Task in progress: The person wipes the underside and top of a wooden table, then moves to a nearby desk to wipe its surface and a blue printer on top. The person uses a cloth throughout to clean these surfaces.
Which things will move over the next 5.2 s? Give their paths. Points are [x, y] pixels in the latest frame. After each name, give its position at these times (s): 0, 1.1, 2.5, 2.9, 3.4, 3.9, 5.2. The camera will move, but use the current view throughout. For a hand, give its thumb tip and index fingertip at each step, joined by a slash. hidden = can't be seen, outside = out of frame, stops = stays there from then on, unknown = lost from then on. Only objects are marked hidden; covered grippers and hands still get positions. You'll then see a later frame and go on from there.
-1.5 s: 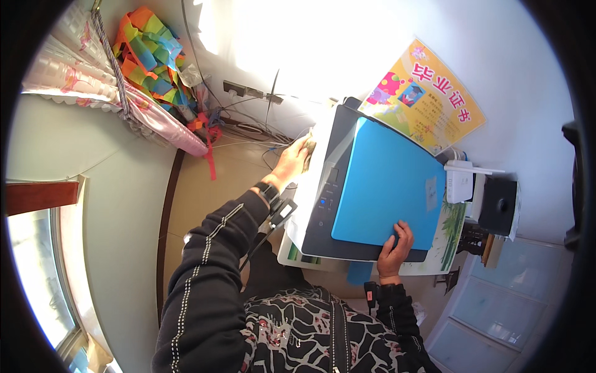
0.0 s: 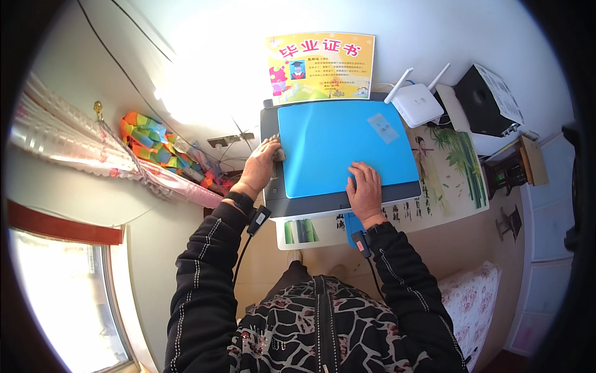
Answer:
gray-green cleaning cloth: [277, 151] [337, 245] [313, 228] [278, 235] [272, 233] [274, 192] [297, 169]
left hand: [271, 154]/[278, 144] [333, 242]/[339, 228] [266, 265]/[268, 257] [272, 266]/[270, 256] [272, 235]/[269, 225] [275, 200]/[275, 192] [290, 169]/[298, 161]
right hand: [350, 179]/[352, 169] [335, 244]/[337, 225] [314, 236]/[315, 225] [283, 242]/[280, 233] [294, 232]/[293, 224] [315, 194]/[315, 182] [300, 169]/[311, 156]

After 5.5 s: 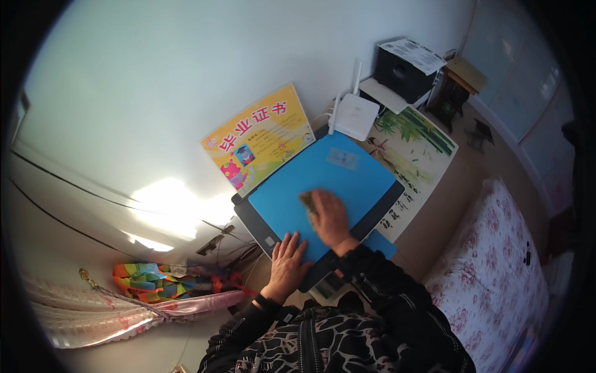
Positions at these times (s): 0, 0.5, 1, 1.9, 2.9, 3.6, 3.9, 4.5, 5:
gray-green cleaning cloth: [308, 201] [366, 168] [356, 198] [404, 199] [410, 191] [401, 236] [371, 243] [390, 219] [414, 193]
left hand: [308, 262]/[303, 240] [304, 264]/[299, 242] [300, 265]/[297, 242] [308, 265]/[301, 250] [328, 267]/[323, 252] [326, 269]/[324, 250] [323, 272]/[321, 250] [317, 273]/[313, 254] [328, 253]/[317, 240]
right hand: [312, 214]/[311, 199] [367, 184]/[367, 171] [367, 208]/[363, 198] [405, 212]/[405, 200] [414, 203]/[410, 193] [398, 244]/[397, 240] [362, 250]/[362, 246] [381, 225]/[386, 223] [408, 205]/[413, 202]

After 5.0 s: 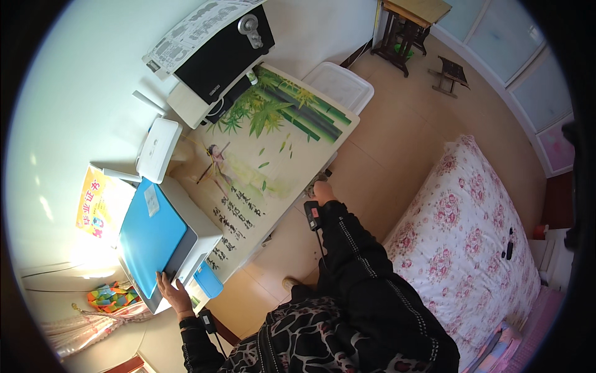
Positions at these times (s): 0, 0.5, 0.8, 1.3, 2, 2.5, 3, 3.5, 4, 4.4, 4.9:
gray-green cleaning cloth: [318, 182] [356, 139] [355, 117] [318, 129] [324, 132] [339, 122] [337, 127] [345, 117] [347, 140] [328, 123] [296, 99]
left hand: [175, 282]/[162, 273] [176, 287]/[164, 276] [176, 289]/[166, 277] [170, 281]/[163, 269] [297, 148]/[288, 150] [333, 131]/[328, 126] [331, 131]/[319, 130] [332, 121]/[322, 114] [308, 147]/[276, 127] [311, 145]/[278, 126] [314, 144]/[280, 126]
right hand: [308, 199]/[316, 193] [355, 144]/[355, 138] [357, 122]/[359, 114] [339, 127]/[343, 114] [351, 124]/[353, 118] [350, 118]/[347, 121] [343, 122]/[347, 122] [346, 108]/[344, 113] [347, 139]/[343, 140] [329, 124]/[327, 125] [298, 100]/[296, 102]

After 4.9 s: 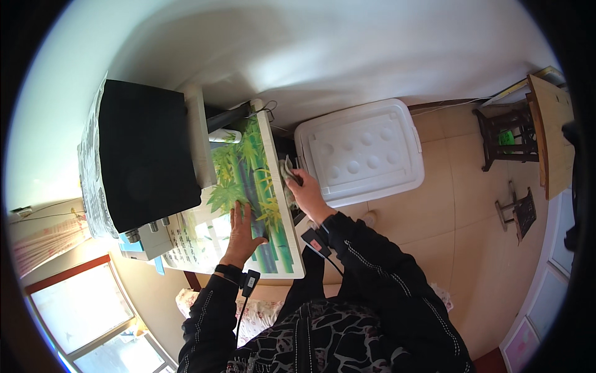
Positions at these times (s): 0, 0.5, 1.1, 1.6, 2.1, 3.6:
gray-green cleaning cloth: [290, 173] [267, 125] [272, 154] [269, 137] [281, 177] [283, 231]
right hand: [287, 180]/[288, 175] [276, 138]/[269, 128] [283, 169]/[274, 162] [281, 154]/[271, 145] [295, 195]/[282, 185] [294, 235]/[287, 225]

